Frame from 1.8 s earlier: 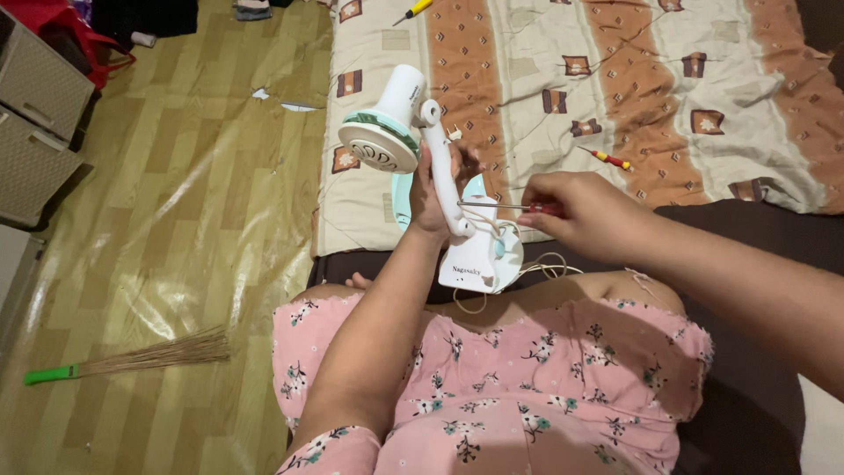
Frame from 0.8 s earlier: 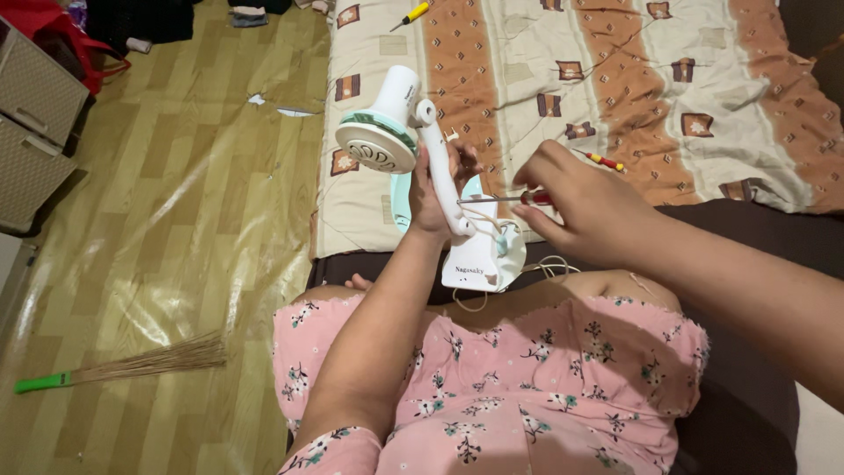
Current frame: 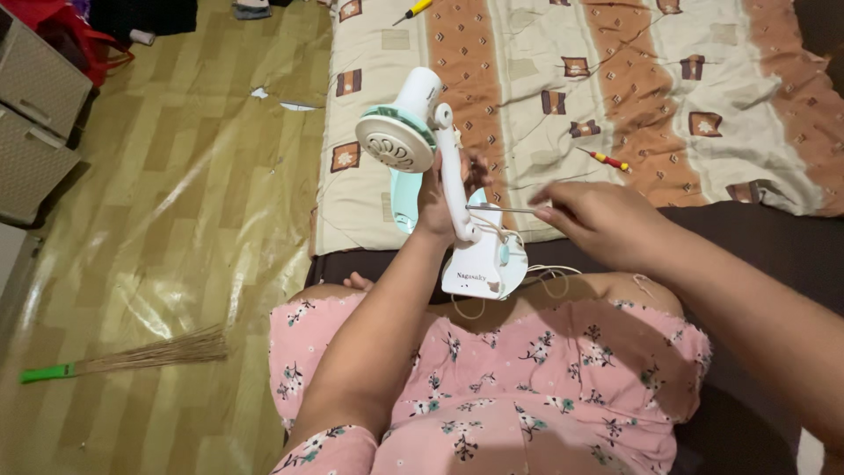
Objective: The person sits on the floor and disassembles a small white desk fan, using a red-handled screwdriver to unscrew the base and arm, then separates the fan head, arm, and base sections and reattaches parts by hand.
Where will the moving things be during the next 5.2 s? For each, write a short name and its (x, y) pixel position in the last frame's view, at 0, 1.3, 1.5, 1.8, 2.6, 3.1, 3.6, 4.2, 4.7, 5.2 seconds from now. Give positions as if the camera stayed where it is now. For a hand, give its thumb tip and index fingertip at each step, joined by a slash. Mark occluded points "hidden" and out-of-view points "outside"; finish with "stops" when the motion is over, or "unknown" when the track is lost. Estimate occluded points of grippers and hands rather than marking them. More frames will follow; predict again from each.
small white clip fan: (450, 175) (529, 178) (518, 176) (494, 197) (459, 186) (433, 163) (424, 171) (460, 207) (469, 215) (482, 223)
red-handled screwdriver: (531, 211) (532, 245) (528, 232) (539, 219) (555, 193) (549, 210) (570, 262) (627, 316) (620, 319) (596, 285)
left hand: (430, 150)/(460, 175) (532, 161)/(533, 159) (518, 164)/(519, 159) (493, 171)/(501, 174) (457, 155)/(476, 158) (427, 130)/(439, 129) (374, 126)/(426, 137) (418, 170)/(465, 174) (406, 180)/(487, 194) (443, 189)/(503, 190)
right hand: (538, 217)/(537, 206) (522, 237)/(535, 237) (514, 234)/(527, 237) (555, 230)/(543, 228) (558, 200)/(556, 200) (532, 212)/(517, 209) (586, 287)/(568, 256) (645, 325)/(651, 302) (638, 328)/(641, 305) (602, 312)/(590, 280)

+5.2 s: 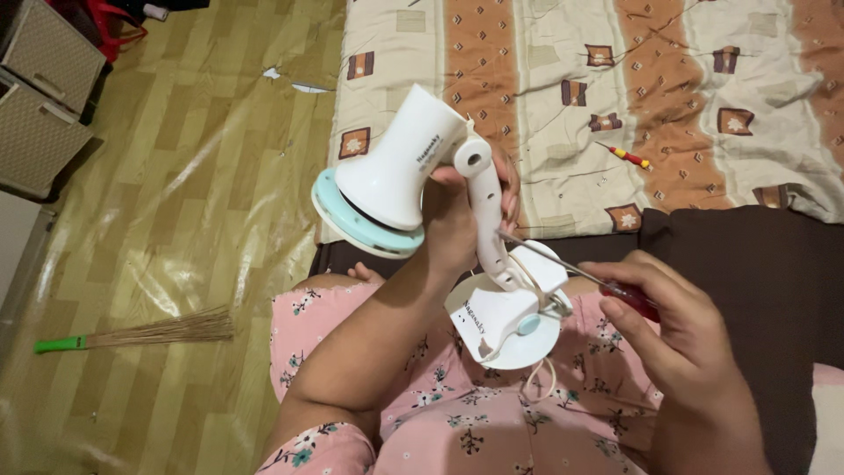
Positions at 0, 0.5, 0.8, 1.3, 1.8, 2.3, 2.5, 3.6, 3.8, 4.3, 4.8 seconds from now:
small white clip fan: (480, 211) (465, 231) (498, 204) (494, 199) (462, 206) (475, 219) (471, 219) (467, 213) (464, 225) (463, 220) (469, 218)
red-handled screwdriver: (600, 281) (635, 244) (701, 229) (683, 235) (633, 258) (595, 252) (601, 251) (571, 197) (592, 222) (581, 201) (562, 187)
left hand: (438, 174)/(505, 176) (512, 201)/(517, 166) (541, 211)/(532, 169) (542, 203)/(529, 161) (521, 197)/(507, 162) (523, 211)/(509, 180) (521, 211)/(508, 179) (502, 179)/(495, 172) (501, 176)/(501, 174) (494, 167)/(499, 171) (495, 167)/(504, 175)
right hand: (605, 309)/(593, 275) (677, 272)/(661, 259) (731, 249)/(698, 239) (709, 247)/(674, 247) (658, 278)/(634, 268) (609, 265)/(583, 256) (607, 269)/(602, 250) (582, 204)/(589, 210) (590, 217)/(565, 234) (601, 206)/(592, 209) (604, 215)/(585, 193)

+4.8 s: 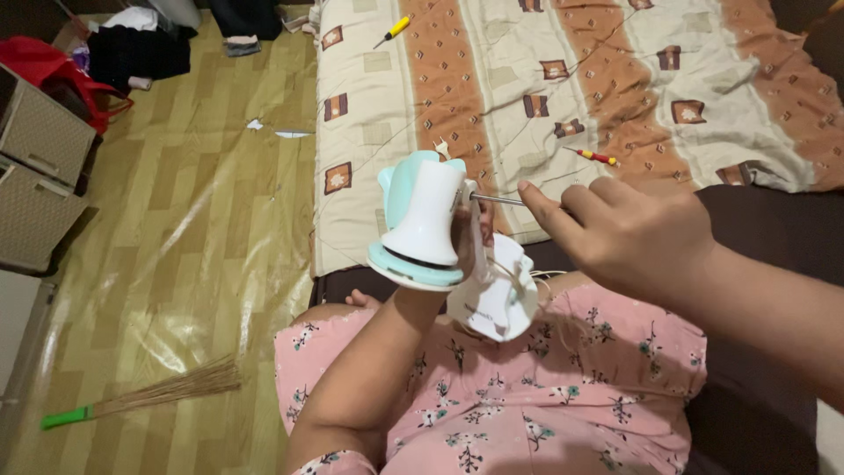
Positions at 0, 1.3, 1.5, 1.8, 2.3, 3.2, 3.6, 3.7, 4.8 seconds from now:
red-handled screwdriver: (520, 202) (547, 242) (538, 231) (533, 216) (553, 245) (554, 233) (509, 200) (510, 200) (483, 174)
left hand: (464, 190)/(473, 196) (466, 185)/(464, 156) (467, 180)/(462, 149) (468, 182)/(459, 144) (477, 194)/(471, 146) (473, 183)/(475, 145) (474, 187)/(482, 145) (476, 188)/(483, 145) (428, 173)/(462, 137)
right hand: (560, 223)/(541, 204) (551, 238)/(523, 261) (538, 242)/(508, 226) (578, 237)/(539, 204) (556, 240)/(539, 264) (548, 222)/(521, 237) (562, 220)/(527, 190) (560, 216)/(531, 191) (524, 183)/(524, 169)

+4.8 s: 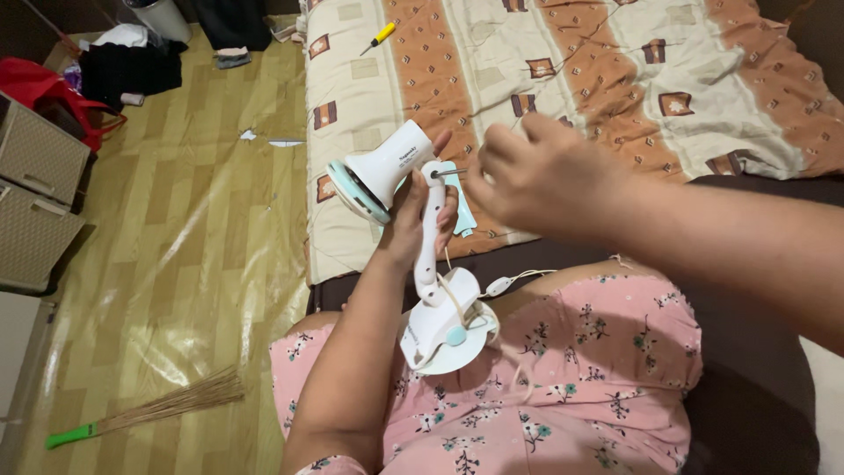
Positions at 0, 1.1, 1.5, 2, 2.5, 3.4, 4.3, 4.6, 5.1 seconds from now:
small white clip fan: (427, 231) (438, 245) (429, 248) (416, 247) (429, 253) (509, 250) (347, 194) (346, 196) (337, 194)
red-handled screwdriver: (464, 172) (516, 216) (516, 225) (493, 205) (530, 232) (573, 233) (481, 209) (468, 198) (459, 202)
left hand: (409, 173)/(444, 135) (430, 207)/(429, 131) (438, 203)/(417, 142) (431, 176)/(428, 139) (453, 197)/(444, 155) (533, 249)/(524, 203) (336, 147)/(363, 158) (330, 146)/(362, 160) (315, 149)/(355, 163)
right hand: (506, 179)/(505, 164) (521, 225)/(535, 246) (524, 230)/(508, 251) (559, 224)/(508, 189) (543, 242)/(530, 246) (586, 235)/(590, 229) (487, 217)/(489, 207) (470, 203)/(476, 189) (366, 297)/(363, 289)

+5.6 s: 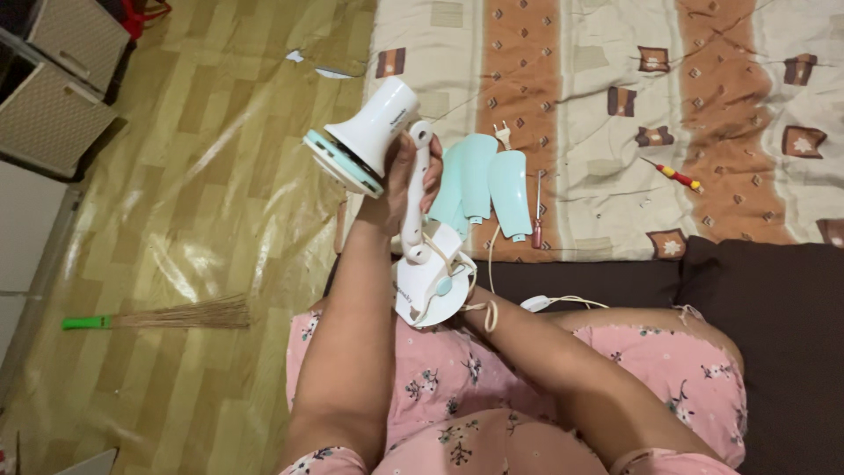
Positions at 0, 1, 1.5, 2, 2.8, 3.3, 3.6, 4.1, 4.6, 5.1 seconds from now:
small white clip fan: (414, 189) (430, 194) (449, 208) (472, 229) (470, 257) (469, 255) (475, 258) (474, 258) (489, 254) (488, 253)
red-handled screwdriver: (538, 218) (538, 218) (544, 199) (672, 249) (733, 423) (736, 409) (723, 407) (743, 424) outside hidden
left hand: (404, 137)/(438, 156) (416, 140)/(451, 158) (432, 153)/(486, 117) (457, 190)/(497, 121) (526, 186)/(532, 144) (526, 198)/(522, 132) (530, 202)/(529, 153) (523, 215)/(537, 208) (503, 219)/(539, 210) (522, 199)/(542, 209)
right hand: (400, 287)/(399, 275) (574, 196)/(581, 182) (530, 216)/(539, 208) (619, 237)/(633, 220) (635, 311)/(663, 287) (642, 310)/(661, 298) (626, 316)/(656, 298) (620, 320)/(656, 307) (635, 340)/(662, 339) (620, 348)/(679, 332)

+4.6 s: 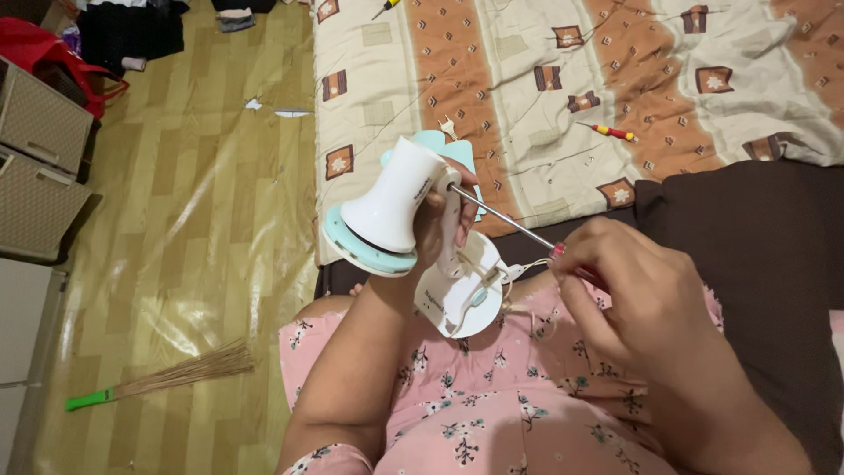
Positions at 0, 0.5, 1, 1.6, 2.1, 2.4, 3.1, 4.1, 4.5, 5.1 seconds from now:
small white clip fan: (433, 230) (433, 230) (453, 239) (489, 251) (494, 262) (492, 261) (487, 266) (469, 255) (448, 237) (424, 220)
red-handled screwdriver: (551, 247) (557, 247) (581, 207) hidden hidden hidden hidden hidden (538, 227) (528, 215)
left hand: (434, 193)/(470, 183) (450, 174)/(472, 181) (476, 199)/(467, 177) (534, 251)/(531, 213) (539, 261)/(530, 222) (537, 258)/(524, 225) (533, 258)/(519, 227) (510, 244)/(495, 215) (470, 199)/(469, 176) (442, 164)/(456, 156)
right hand: (557, 265)/(576, 257) (544, 273)/(584, 245) (591, 208)/(589, 208) (526, 230)/(519, 227) (537, 227)/(529, 230) (545, 225)/(539, 231) (526, 240)/(520, 244) (542, 228)/(536, 229) (562, 212)/(538, 223) (535, 225)/(530, 216)

